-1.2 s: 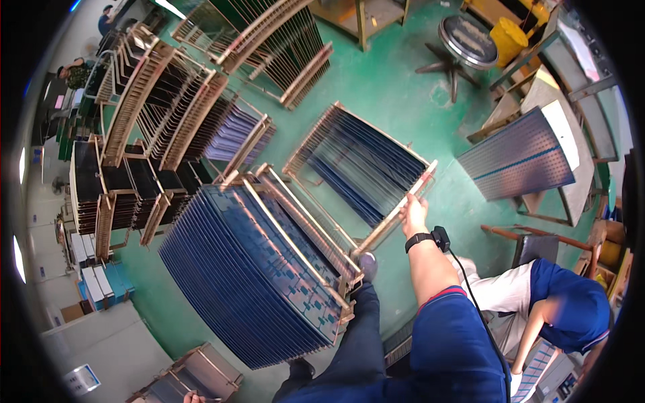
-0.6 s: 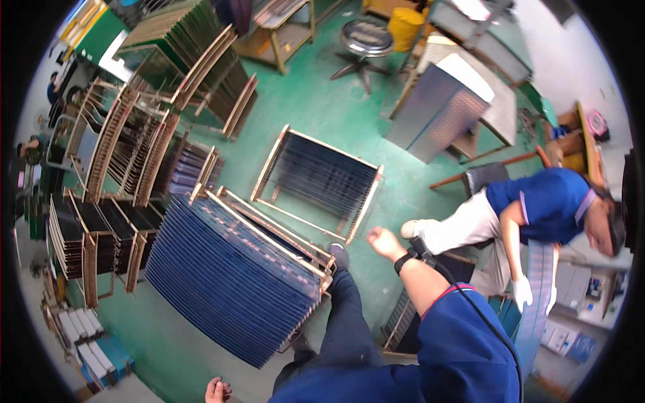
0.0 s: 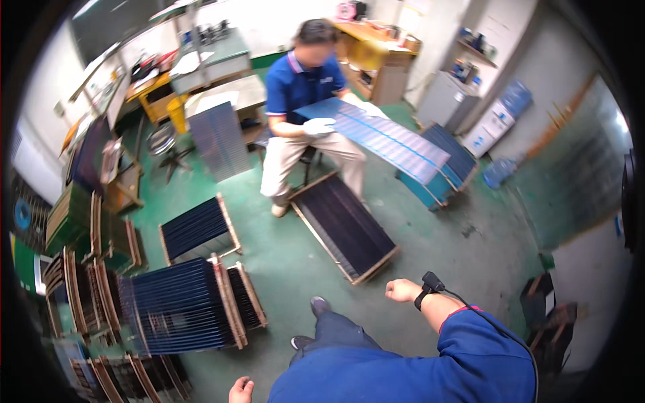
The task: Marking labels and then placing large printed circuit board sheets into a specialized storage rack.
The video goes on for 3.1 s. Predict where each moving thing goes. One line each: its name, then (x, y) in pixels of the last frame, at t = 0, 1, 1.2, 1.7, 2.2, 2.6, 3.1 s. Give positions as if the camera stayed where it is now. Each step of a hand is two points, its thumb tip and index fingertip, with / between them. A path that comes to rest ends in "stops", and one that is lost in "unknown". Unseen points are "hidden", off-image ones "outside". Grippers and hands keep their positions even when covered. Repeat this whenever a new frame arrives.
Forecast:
left hand: (250, 382)/(248, 376) (434, 265)/(423, 260) (438, 241)/(427, 238) (433, 170)/(424, 171) (403, 114)/(396, 115) (363, 80)/(358, 83) (311, 59)/(307, 62)
right hand: (386, 294)/(387, 292) (499, 230)/(496, 229) (501, 237)/(498, 234) (485, 185)/(484, 185) (415, 100)/(411, 100) (383, 79)/(381, 80) (318, 40)/(315, 41)

